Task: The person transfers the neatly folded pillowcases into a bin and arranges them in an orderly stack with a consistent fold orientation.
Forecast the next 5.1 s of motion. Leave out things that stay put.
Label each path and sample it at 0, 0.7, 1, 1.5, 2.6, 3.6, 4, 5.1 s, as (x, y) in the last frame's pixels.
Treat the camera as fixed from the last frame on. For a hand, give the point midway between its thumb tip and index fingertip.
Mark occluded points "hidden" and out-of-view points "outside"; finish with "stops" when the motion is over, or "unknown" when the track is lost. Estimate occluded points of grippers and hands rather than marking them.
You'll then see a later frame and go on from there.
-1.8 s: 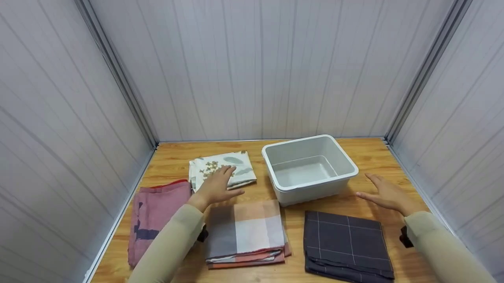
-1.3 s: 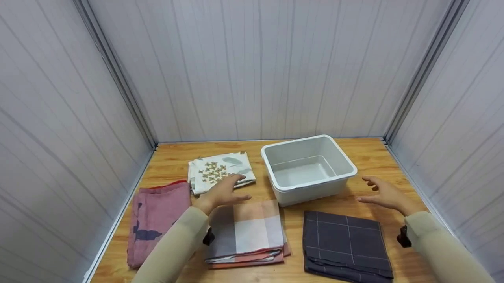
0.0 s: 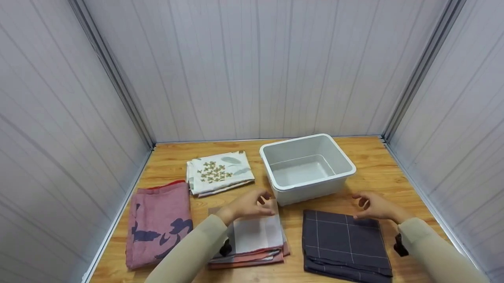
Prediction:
dark gray grid-patterned pillowcase: (345, 244) (345, 244) (345, 244) (345, 244) (339, 243) (338, 244) (337, 243) (331, 228)
left hand: (271, 203) (284, 213) (290, 215) (298, 216) (302, 214) (304, 223) (301, 223) (299, 215)
right hand: (350, 207) (347, 215) (346, 217) (344, 221) (339, 218) (345, 219) (355, 221) (354, 202)

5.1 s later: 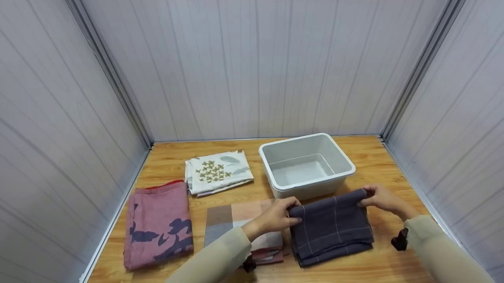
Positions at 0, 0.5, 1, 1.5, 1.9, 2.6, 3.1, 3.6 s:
dark gray grid-patterned pillowcase: (331, 227) (327, 216) (326, 204) (323, 193) (320, 187) (315, 184) (310, 175) (310, 166)
left hand: (299, 215) (296, 207) (293, 194) (288, 178) (283, 167) (278, 161) (272, 155) (271, 152)
right hand: (354, 201) (351, 193) (350, 180) (346, 167) (341, 159) (333, 167) (330, 162) (330, 149)

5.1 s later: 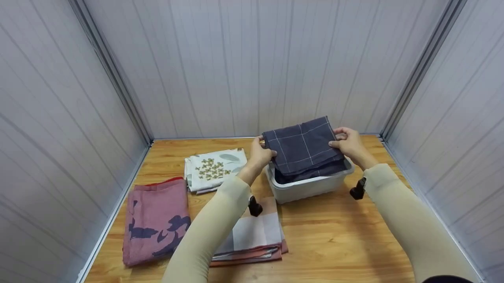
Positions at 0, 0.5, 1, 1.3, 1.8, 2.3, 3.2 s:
dark gray grid-patterned pillowcase: (305, 150) (304, 154) (304, 158) (304, 157) (299, 170) stops
left hand: (268, 143) (270, 151) (271, 153) (269, 152) (272, 148) (268, 148) (251, 152)
right hand: (328, 137) (326, 143) (324, 146) (324, 146) (325, 148) (318, 147) (300, 152)

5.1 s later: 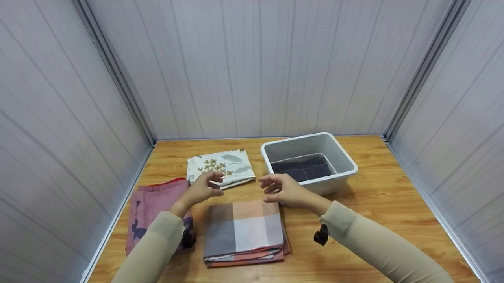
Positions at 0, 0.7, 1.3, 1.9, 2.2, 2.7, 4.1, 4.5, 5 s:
peach, gray and white checked pillowcase: (246, 232) (246, 232) (246, 232) (246, 232) (246, 232) (246, 231) (234, 230) (234, 229) (233, 221)
left hand: (222, 182) (217, 197) (214, 205) (216, 208) (216, 208) (218, 211) (204, 210) (204, 208) (201, 203)
right hand: (258, 189) (256, 207) (262, 215) (269, 219) (273, 221) (274, 223) (264, 210) (263, 219) (260, 210)

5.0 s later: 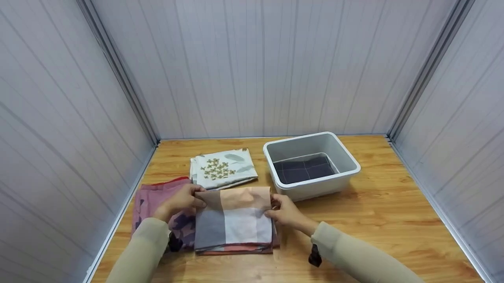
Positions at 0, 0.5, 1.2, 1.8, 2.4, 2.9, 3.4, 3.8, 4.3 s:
peach, gray and white checked pillowcase: (235, 220) (236, 210) (245, 194) (255, 184) (264, 180) (267, 176) (273, 173) (278, 174) (286, 166)
left hand: (203, 202) (204, 190) (212, 180) (221, 173) (234, 176) (235, 176) (239, 165) (246, 164) (252, 155)
right hand: (262, 209) (261, 203) (268, 186) (276, 168) (280, 161) (289, 156) (300, 152) (304, 157) (313, 154)

